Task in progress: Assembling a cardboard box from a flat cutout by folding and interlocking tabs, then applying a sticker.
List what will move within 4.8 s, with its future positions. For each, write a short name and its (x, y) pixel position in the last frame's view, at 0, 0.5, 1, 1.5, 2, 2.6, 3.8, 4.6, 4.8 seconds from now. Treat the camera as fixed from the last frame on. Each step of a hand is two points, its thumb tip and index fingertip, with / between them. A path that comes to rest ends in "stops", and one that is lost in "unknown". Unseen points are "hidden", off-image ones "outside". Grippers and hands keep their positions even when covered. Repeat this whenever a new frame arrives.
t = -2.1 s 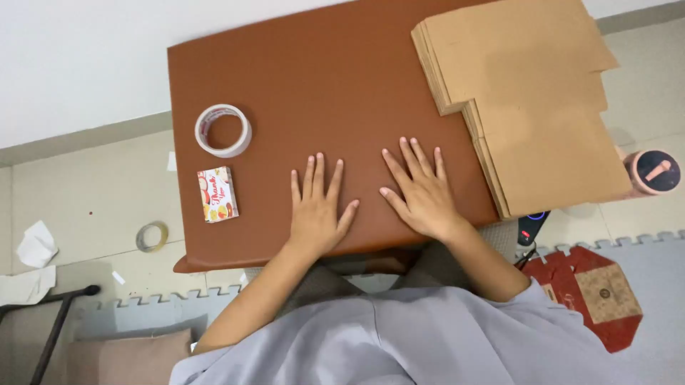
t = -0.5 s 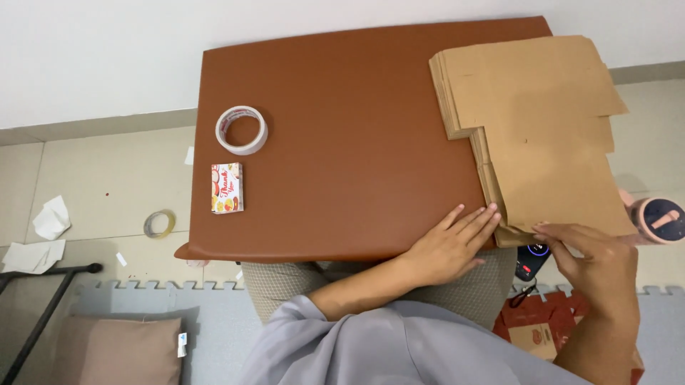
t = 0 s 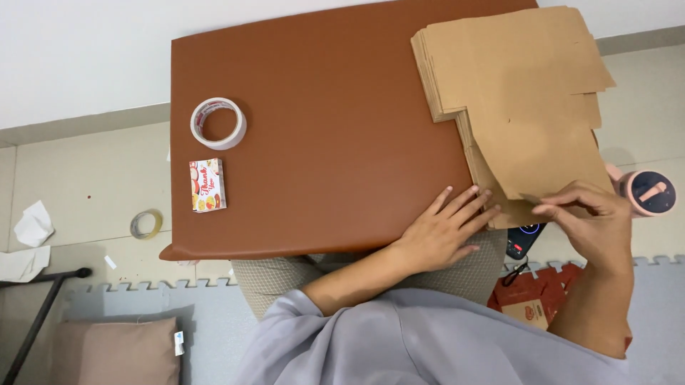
brown cardboard box cutout: (531, 107) (613, 56) (368, 67) (343, 117) (334, 112) (330, 113) (353, 147) (357, 129) (358, 130)
left hand: (479, 250)/(500, 208) (480, 247)/(499, 202) (393, 194)/(364, 126) (317, 222)/(324, 192) (324, 206)/(318, 198) (312, 211)/(314, 200) (328, 253)/(323, 236) (311, 146)/(303, 139) (314, 146)/(298, 133)
right hand: (537, 205)/(546, 205) outside/(665, 110) (482, 129)/(501, 110) (398, 221)/(405, 193) (393, 187)/(405, 188) (327, 228)/(334, 189) (408, 238)/(400, 230) (388, 136)/(394, 118) (368, 146)/(378, 117)

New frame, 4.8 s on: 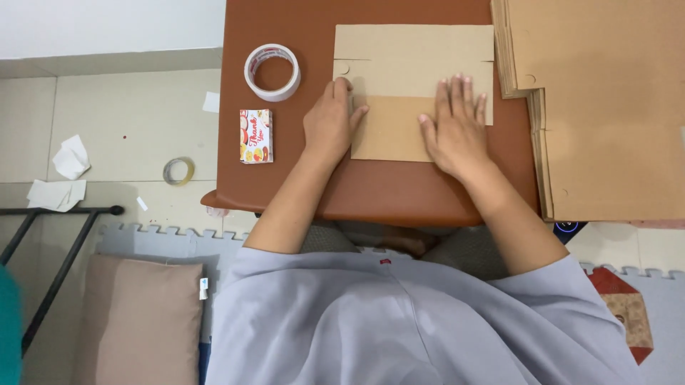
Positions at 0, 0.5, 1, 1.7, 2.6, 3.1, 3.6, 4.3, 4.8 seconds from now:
brown cardboard box cutout: (412, 98) (412, 97) (412, 92) (411, 88) (395, 90) (399, 88) (397, 89) (396, 89) (407, 95)
left hand: (363, 110)/(349, 94) (355, 112)/(349, 102) (371, 160)/(373, 96) (378, 105)/(370, 68) (396, 115)/(387, 71) (397, 115)/(394, 74) (396, 114)/(399, 84) (396, 116)/(398, 82) (410, 134)/(422, 109)
right hand: (422, 116)/(436, 87) (370, 136)/(375, 99) (426, 139)/(431, 102) (386, 165)/(388, 136) (431, 135)/(440, 92) (401, 81)/(419, 53) (408, 111)/(425, 74) (397, 150)/(420, 111) (417, 138)/(436, 107)

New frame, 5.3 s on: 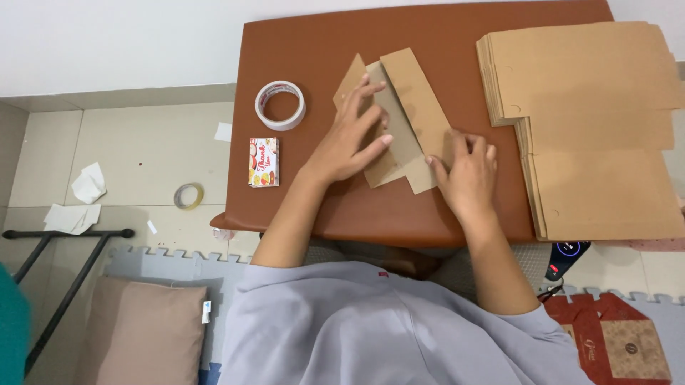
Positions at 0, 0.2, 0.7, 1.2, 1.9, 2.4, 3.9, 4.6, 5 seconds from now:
brown cardboard box cutout: (398, 123) (389, 125) (398, 125) (378, 120) (376, 125) (381, 128) (396, 98) stops
left hand: (392, 140)/(383, 129) (339, 159)/(348, 141) (347, 164)/(356, 130) (361, 161)/(361, 131) (364, 166)/(360, 137) (378, 170)/(369, 133) (371, 189)/(390, 156) (408, 174)/(418, 164) (373, 184)/(381, 178)
right hand: (431, 160)/(452, 133) (431, 161)/(459, 135) (456, 144)/(464, 115) (363, 185)/(380, 139) (364, 199)/(384, 142) (373, 104)/(390, 75) (462, 79)/(472, 94) (439, 166)/(432, 152) (449, 177)/(438, 174)

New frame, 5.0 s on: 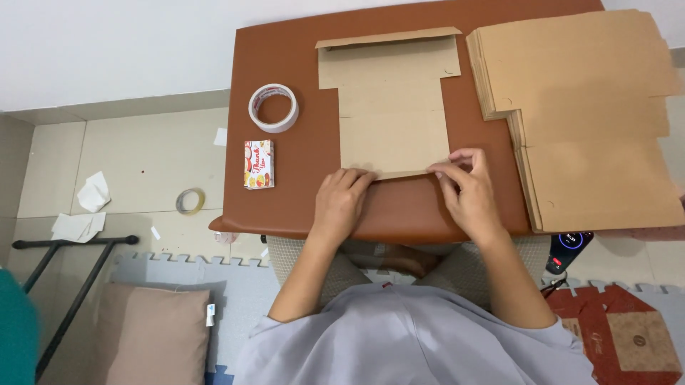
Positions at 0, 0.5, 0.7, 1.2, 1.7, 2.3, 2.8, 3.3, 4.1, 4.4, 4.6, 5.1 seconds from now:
left hand: (367, 184)/(375, 177) (363, 182)/(371, 180) (368, 184)/(374, 176) (396, 198)/(399, 174) (408, 204)/(416, 177) (422, 191)/(415, 181) (419, 192)/(430, 159) (420, 190)/(424, 162) stops
right hand: (442, 174)/(431, 172) (450, 170)/(440, 167) (447, 177)/(436, 174) (445, 183)/(432, 165) (431, 193)/(419, 176) (432, 181)/(459, 156) (432, 185)/(431, 162) (440, 171)/(426, 146) (422, 126)/(427, 110) (424, 126)/(426, 108) (422, 124)/(415, 102) (416, 107)/(406, 84)

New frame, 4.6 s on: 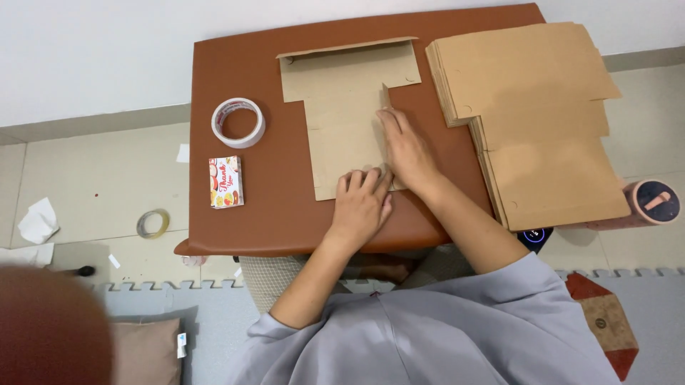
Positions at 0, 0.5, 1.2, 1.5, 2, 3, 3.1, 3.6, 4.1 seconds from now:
left hand: (390, 198)/(391, 173) (390, 200)/(392, 172) (370, 206)/(353, 175) (358, 234)/(316, 194) (356, 230)/(318, 194) (336, 201)/(313, 169) (333, 203)/(326, 170) (340, 205)/(335, 168) (335, 168)/(331, 140)
right hand: (389, 134)/(380, 113) (382, 117)/(371, 95) (399, 192)/(385, 167) (397, 199)/(386, 175) (396, 199)/(387, 174) (396, 198)/(387, 174) (398, 200)/(381, 174) (377, 208)/(342, 192) (376, 208)/(340, 189)

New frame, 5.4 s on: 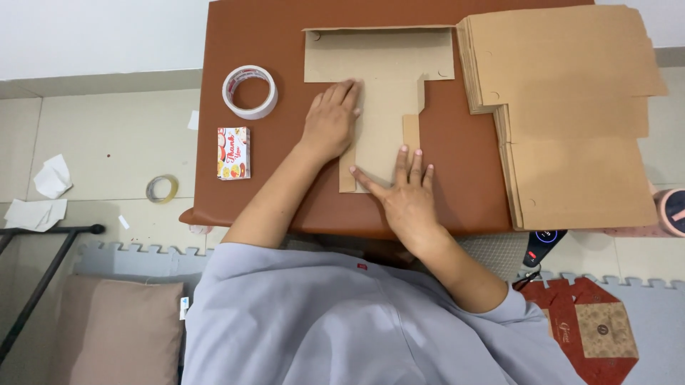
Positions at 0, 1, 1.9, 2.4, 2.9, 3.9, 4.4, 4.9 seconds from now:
left hand: (356, 110)/(357, 87) (360, 71)/(352, 41) (369, 70)/(360, 41) (375, 78)/(378, 63) (377, 82)/(379, 61) (375, 83)/(379, 63) (361, 62)/(339, 29) (329, 47)/(308, 8)
right hand: (389, 193)/(353, 171) (429, 196)/(371, 175) (406, 83)/(398, 78) (407, 62)/(398, 53) (407, 58)/(443, 31) (390, 33)/(394, 13) (389, 70)/(391, 43) (394, 72)/(395, 42)

